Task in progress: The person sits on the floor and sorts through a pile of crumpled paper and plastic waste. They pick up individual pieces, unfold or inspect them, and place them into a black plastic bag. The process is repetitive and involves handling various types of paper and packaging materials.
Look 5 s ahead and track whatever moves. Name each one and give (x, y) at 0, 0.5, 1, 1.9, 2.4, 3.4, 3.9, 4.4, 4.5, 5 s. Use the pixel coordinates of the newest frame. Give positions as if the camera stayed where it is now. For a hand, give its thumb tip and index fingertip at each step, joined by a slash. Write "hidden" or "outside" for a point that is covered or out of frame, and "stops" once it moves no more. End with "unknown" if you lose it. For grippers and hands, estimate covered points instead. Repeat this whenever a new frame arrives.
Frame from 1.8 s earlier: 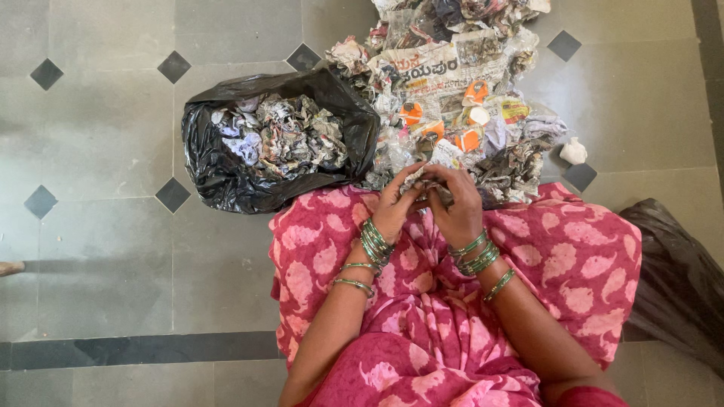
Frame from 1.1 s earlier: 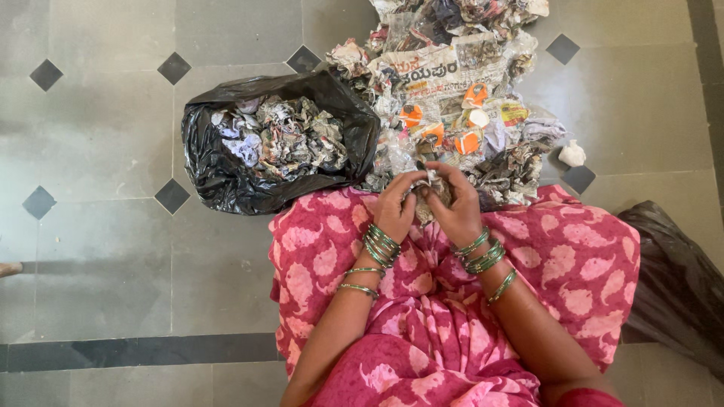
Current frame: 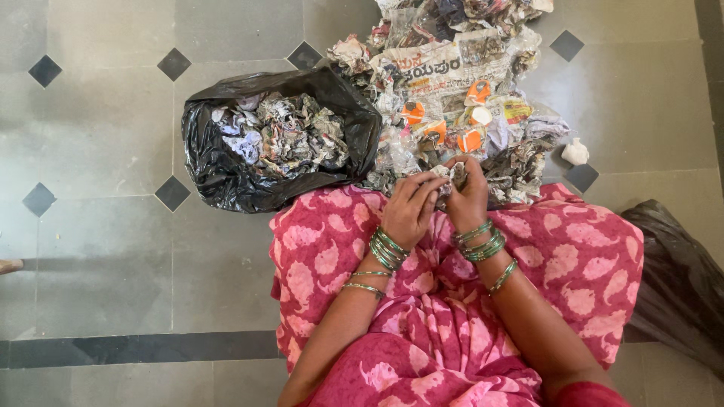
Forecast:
crumpled grey newspaper scrap: (445, 181) (428, 178) (411, 176) (418, 176) (422, 177) (411, 182) (402, 183) (394, 179) (385, 177) (293, 128)
left hand: (437, 195)/(441, 179) (432, 186)/(421, 160) (409, 175)/(407, 161) (404, 172)/(412, 159) (430, 195)/(419, 155) (406, 186)/(415, 171) (398, 178)/(411, 176) (389, 176)/(397, 166) (373, 168)/(383, 167) (301, 132)/(289, 125)
right hand: (445, 180)/(449, 165) (438, 176)/(435, 167) (422, 195)/(413, 167) (428, 180)/(431, 168) (432, 175)/(436, 170) (409, 203)/(404, 160) (408, 190)/(397, 171) (394, 202)/(394, 156) (390, 202)/(392, 155) (384, 213)/(372, 179)

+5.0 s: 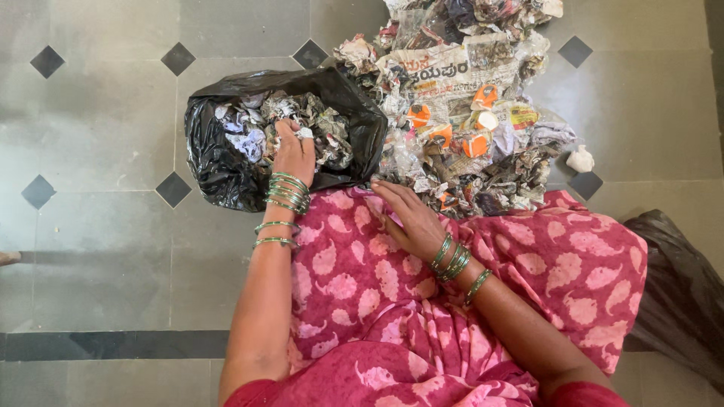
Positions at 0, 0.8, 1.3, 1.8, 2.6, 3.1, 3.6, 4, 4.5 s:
newspaper scrap with yellow print: (394, 109) (394, 109) (394, 109) (396, 118) (432, 159) (429, 171) (438, 187) (446, 193) (452, 193)
left hand: (304, 133)/(292, 126) (348, 150)/(342, 135) (392, 174)/(386, 153) (390, 160)/(390, 148) (419, 175)/(413, 152) (414, 187)/(421, 153) (424, 206)/(435, 155) (422, 207)/(440, 162) (418, 197)/(437, 165)
right hand: (386, 218)/(374, 184) (399, 206)/(389, 177) (417, 128)/(413, 94) (410, 118)/(407, 108) (451, 187)/(457, 174) (445, 190)/(452, 169) (449, 188)/(458, 159) (467, 175)/(467, 166) (486, 177)/(494, 170)

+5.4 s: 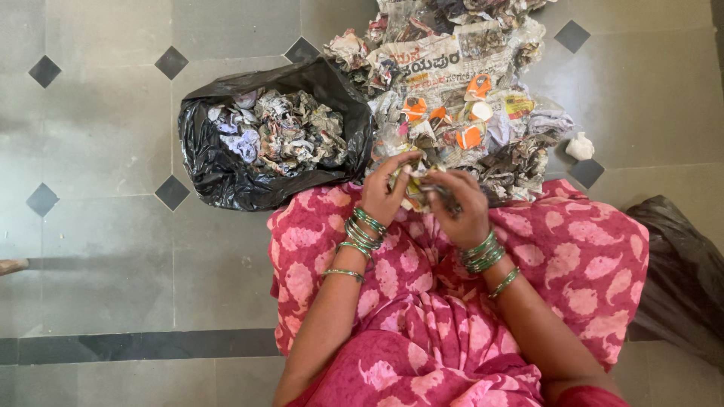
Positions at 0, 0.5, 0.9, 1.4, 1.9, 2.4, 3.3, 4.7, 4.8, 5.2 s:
newspaper scrap with yellow print: (423, 183) (425, 169) (428, 184) (434, 186) (427, 180) (420, 173) (407, 188) (416, 187) stops
left hand: (405, 168)/(415, 151) (404, 165)/(394, 135) (422, 182)/(427, 167) (414, 187)/(432, 182) (420, 188)/(409, 170) (409, 184)/(410, 163) (400, 175)/(410, 158) (415, 171)/(432, 165) (412, 170)/(420, 160) (418, 170)/(417, 155)
right hand: (431, 192)/(435, 170) (447, 186)/(447, 165) (424, 197)/(431, 162) (432, 190)/(440, 166) (438, 186)/(441, 177) (422, 185)/(419, 154) (407, 189)/(403, 165) (422, 178)/(416, 183) (422, 176)/(416, 178) (425, 175)/(421, 164)

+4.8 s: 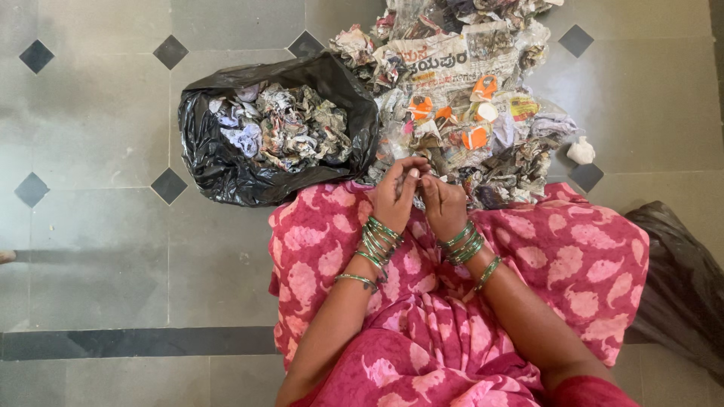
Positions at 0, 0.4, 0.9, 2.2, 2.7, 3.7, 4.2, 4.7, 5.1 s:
newspaper scrap with yellow print: (417, 187) (418, 183) (427, 190) (305, 115) stops
crumpled whitish-grey paper piece: (393, 104) (393, 104) (393, 104) (393, 104) (393, 104) (421, 104) (445, 169) (434, 166) (443, 164)
left hand: (416, 171)/(424, 160) (422, 171)/(422, 156) (428, 183)/(432, 163) (288, 165)/(263, 154) (363, 155)/(377, 147) (386, 152)/(390, 138) (432, 185)/(443, 151) (417, 162)/(420, 147) (432, 169)/(434, 151)
right hand: (426, 177)/(420, 179) (429, 176)/(425, 165) (438, 179)/(426, 181) (309, 124)/(304, 101) (403, 87)/(392, 73) (441, 99)/(442, 89) (463, 165)/(459, 158) (451, 175)/(456, 163) (449, 166)/(457, 147)

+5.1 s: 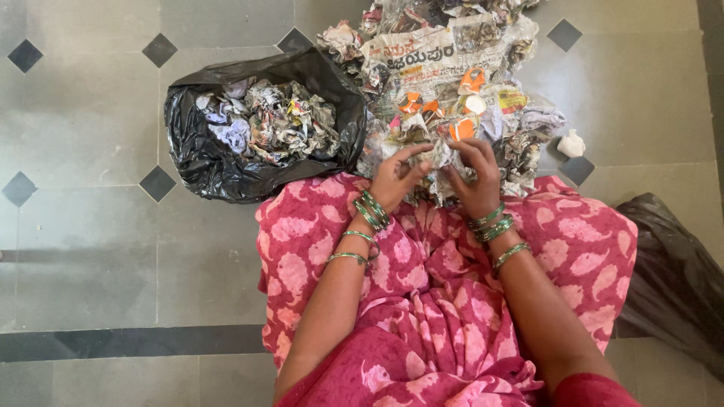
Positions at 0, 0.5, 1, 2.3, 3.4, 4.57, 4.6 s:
crumpled whitish-grey paper piece: (437, 162) (428, 151) (435, 167) (434, 169) (441, 179) (460, 166) (462, 166)
left hand: (426, 166)/(429, 148) (423, 160)/(420, 151) (399, 145)/(403, 145) (434, 169)/(424, 146) (424, 169)/(428, 162) (449, 188)/(442, 158) (453, 193)/(447, 162)
right hand: (444, 163)/(452, 144) (437, 171)/(450, 152) (472, 154)/(468, 151) (429, 184)/(440, 150) (480, 157)/(476, 145) (474, 159)/(486, 148) (475, 159)/(488, 147)

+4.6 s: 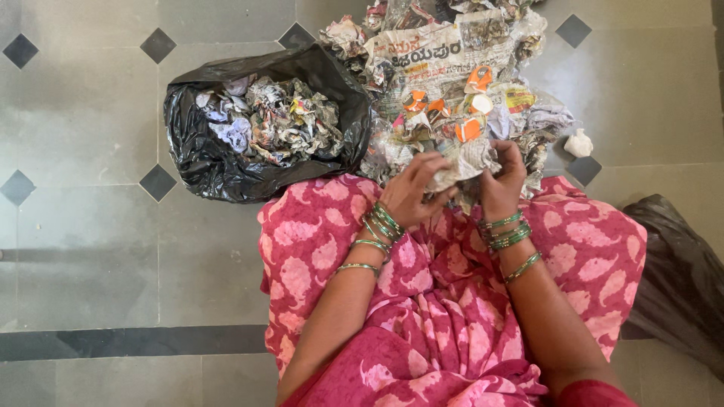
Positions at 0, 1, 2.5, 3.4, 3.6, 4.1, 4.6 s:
crumpled whitish-grey paper piece: (462, 165) (434, 151) (434, 169) (407, 157) (410, 162) (401, 166) (345, 143)
left hand: (452, 192)/(447, 161) (417, 158)/(421, 139) (432, 162)/(431, 149) (394, 146)/(422, 138) (406, 148)/(422, 145) (389, 150)/(407, 165) (343, 131)/(345, 125)
right hand: (474, 158)/(487, 146) (448, 172)/(441, 167) (434, 168)/(443, 168) (406, 151)/(407, 122) (409, 139)/(409, 126) (410, 151)/(401, 153) (457, 149)/(457, 149)

